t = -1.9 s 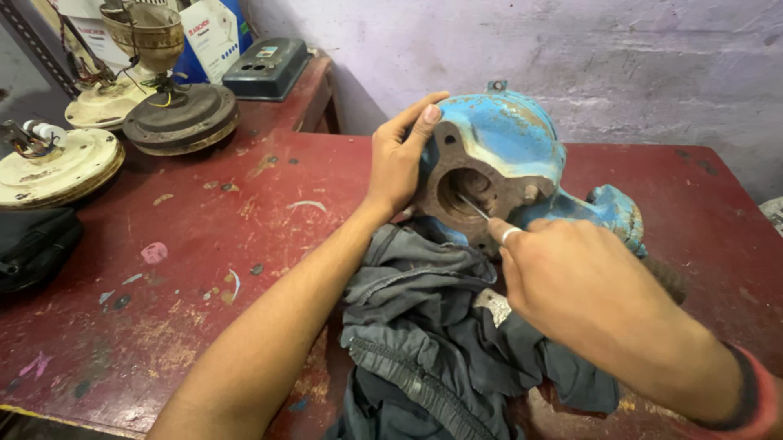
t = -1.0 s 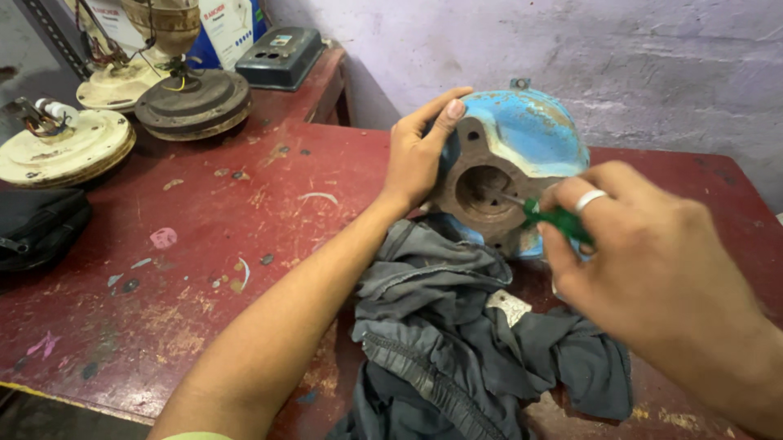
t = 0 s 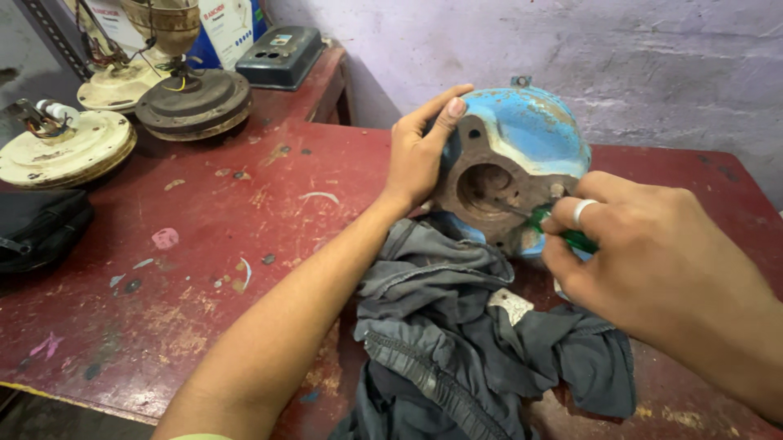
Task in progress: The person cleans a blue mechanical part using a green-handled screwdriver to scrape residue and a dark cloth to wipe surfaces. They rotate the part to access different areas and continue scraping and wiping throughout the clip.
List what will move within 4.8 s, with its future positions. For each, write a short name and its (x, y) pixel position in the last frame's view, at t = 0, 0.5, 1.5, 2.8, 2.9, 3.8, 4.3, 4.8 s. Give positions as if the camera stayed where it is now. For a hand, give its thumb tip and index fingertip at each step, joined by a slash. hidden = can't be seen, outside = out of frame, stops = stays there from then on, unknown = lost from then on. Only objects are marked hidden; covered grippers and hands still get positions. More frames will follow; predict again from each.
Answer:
green-handled screwdriver: (538, 220) (528, 218) (532, 205) (519, 232) (507, 224) (552, 218) (512, 194) (531, 190)
right hand: (541, 244)/(556, 234) (523, 233)/(536, 224) (535, 242)/(543, 230) (520, 253)/(533, 235) (514, 258)/(526, 235) (579, 240)/(567, 218) (574, 233)/(603, 232) (559, 198)/(544, 182)

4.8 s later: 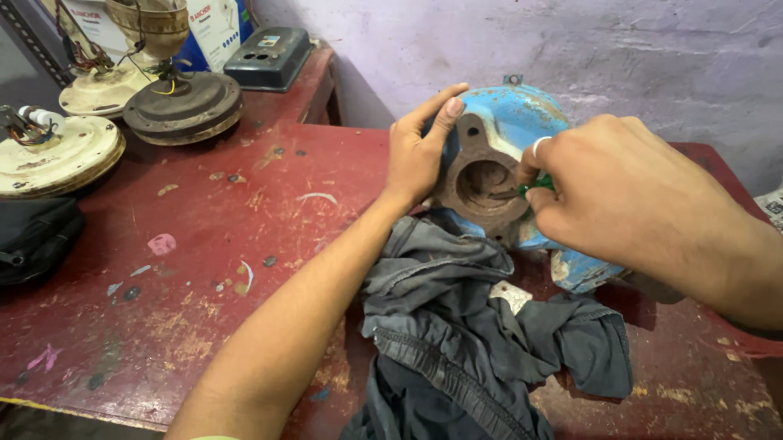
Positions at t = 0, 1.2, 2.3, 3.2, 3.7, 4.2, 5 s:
green-handled screwdriver: (526, 188) (533, 227) (526, 196) (517, 225) (509, 226) (513, 216) (511, 234)
right hand: (553, 195)/(537, 181) (546, 246)/(550, 229) (542, 209)/(542, 196) (525, 243)/(526, 231) (515, 256)/(521, 222) (533, 240)/(525, 226) (511, 250)/(519, 211)

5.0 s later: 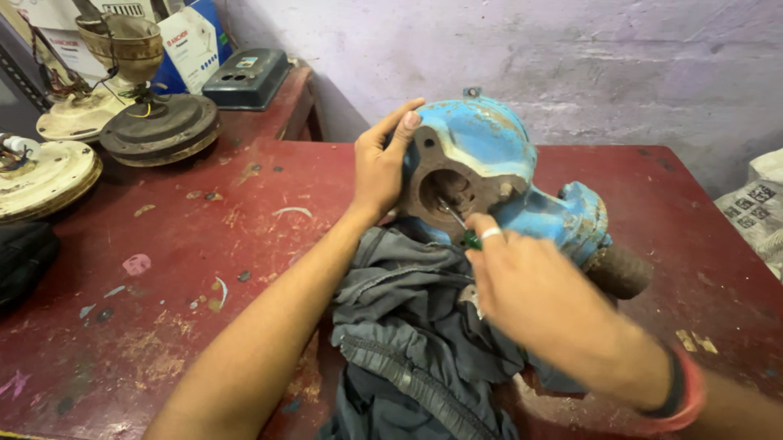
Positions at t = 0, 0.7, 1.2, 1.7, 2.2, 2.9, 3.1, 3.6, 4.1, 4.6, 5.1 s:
green-handled screwdriver: (469, 235) (492, 225) (482, 211) (483, 220) (470, 243) (496, 210) (486, 207) (482, 217) (497, 205) (672, 172) (617, 194)
left hand: (414, 116)/(420, 103) (414, 116)/(420, 103) (414, 116)/(420, 105) (414, 117)/(420, 103) (413, 117)/(420, 104) (416, 119)/(423, 105) (416, 119)/(422, 105) (414, 118)/(420, 106) (414, 119)/(419, 105) (415, 133)/(413, 98) (346, 389)/(356, 348)
right hand: (469, 251)/(475, 212) (521, 248)/(510, 229) (485, 224)/(480, 200) (487, 235)/(491, 217) (469, 260)/(478, 247) (514, 224)/(525, 216) (498, 221)/(502, 211) (487, 227)/(485, 207) (497, 218)/(495, 194) (685, 174)/(688, 174) (632, 195)/(634, 195)

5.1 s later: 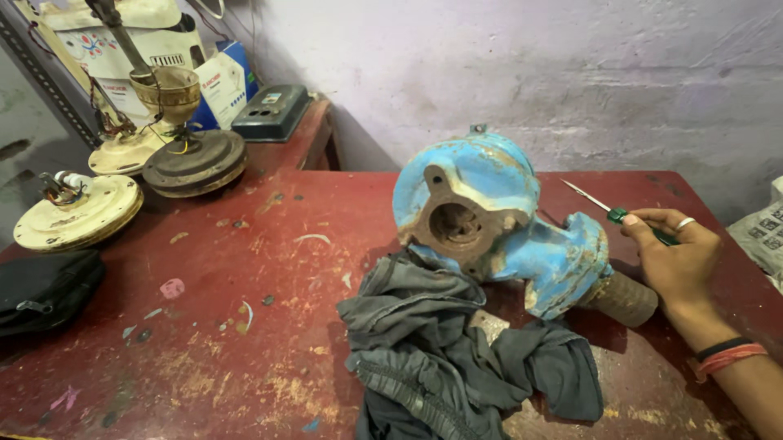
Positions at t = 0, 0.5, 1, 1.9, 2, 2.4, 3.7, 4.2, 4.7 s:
green-handled screwdriver: (617, 215) (610, 222) (604, 233) hidden hidden hidden (598, 221) (607, 240) (614, 241)
left hand: (357, 395)/(367, 359) outside/(345, 438) outside/(383, 395) (456, 263)/(474, 214) (454, 273)/(461, 227) (425, 282)/(423, 271) (427, 219)/(433, 192) (460, 278)/(464, 227) (439, 225)/(445, 216)
right hand: (631, 216)/(633, 216) (624, 222)/(625, 222) (613, 228)/(612, 224) (611, 231)/(609, 228) (608, 231)/(605, 228) (609, 230)/(605, 224) (613, 223)/(612, 222) (617, 228)/(612, 223) (616, 229)/(614, 224)

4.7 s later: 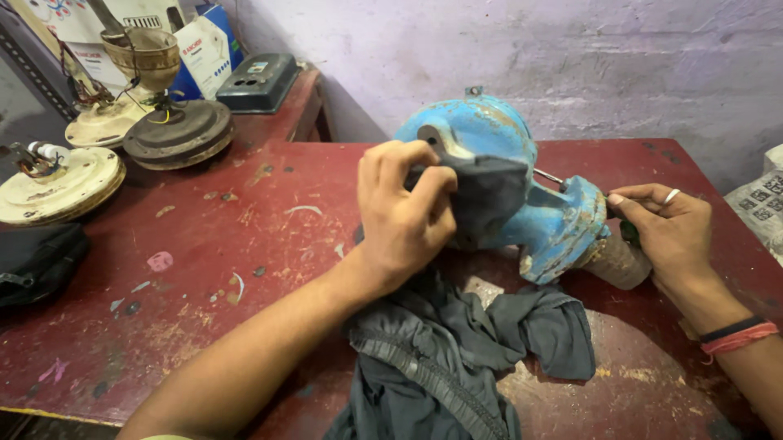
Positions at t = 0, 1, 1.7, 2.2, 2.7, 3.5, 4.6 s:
green-handled screwdriver: (614, 211) (608, 215) (611, 211) (610, 214) (607, 215) (612, 214) (631, 174)
left hand: (436, 195)/(443, 185) (445, 241)/(433, 208) (452, 241)/(438, 222) (433, 226)/(430, 211) (447, 234)/(436, 230) (463, 256)/(450, 241) (475, 246)/(462, 186)
right hand: (616, 199)/(615, 194) (614, 201)/(608, 198) (615, 199)/(609, 195) (615, 201)/(609, 197) (612, 202)/(606, 199) (616, 202)/(608, 198) (651, 187)/(661, 181)

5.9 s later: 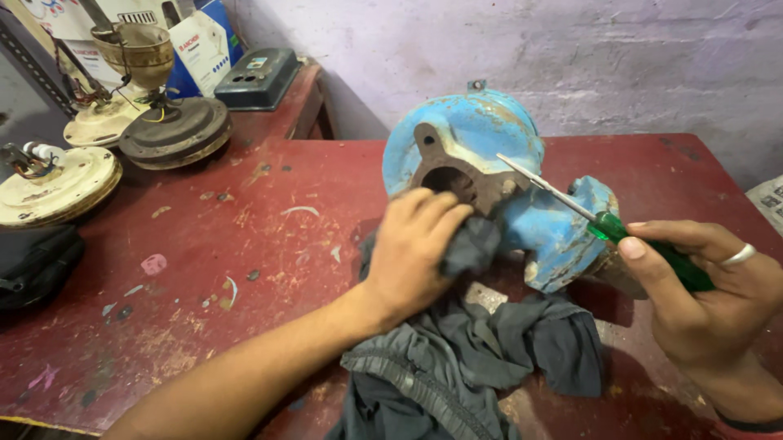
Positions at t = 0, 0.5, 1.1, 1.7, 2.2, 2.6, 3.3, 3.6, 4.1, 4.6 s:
green-handled screwdriver: (604, 225) (609, 226) (611, 222) (597, 228) (632, 206) (621, 215) (612, 218) (614, 216) (607, 221) (606, 219)
dark grey cloth: (447, 332) (458, 347) (451, 332) (444, 323) (436, 313) (438, 313) (438, 315) (438, 315) (460, 352) (450, 337)
left hand: (463, 260)/(471, 207) (477, 296)/(483, 246) (463, 251)/(468, 194) (454, 199)/(471, 155) (438, 158)/(452, 123) (474, 186)/(477, 134) (462, 203)/(491, 179) (454, 174)/(453, 117) (483, 291)/(491, 277) (471, 225)/(485, 203)
right hand: (635, 238)/(641, 232) (645, 238)/(648, 235) (643, 238)/(647, 238) (628, 243)/(633, 235) (667, 226)/(668, 228) (655, 230)/(658, 229) (646, 231)/(650, 230) (643, 232)/(647, 229) (637, 230)/(642, 228) (637, 228)/(643, 221)

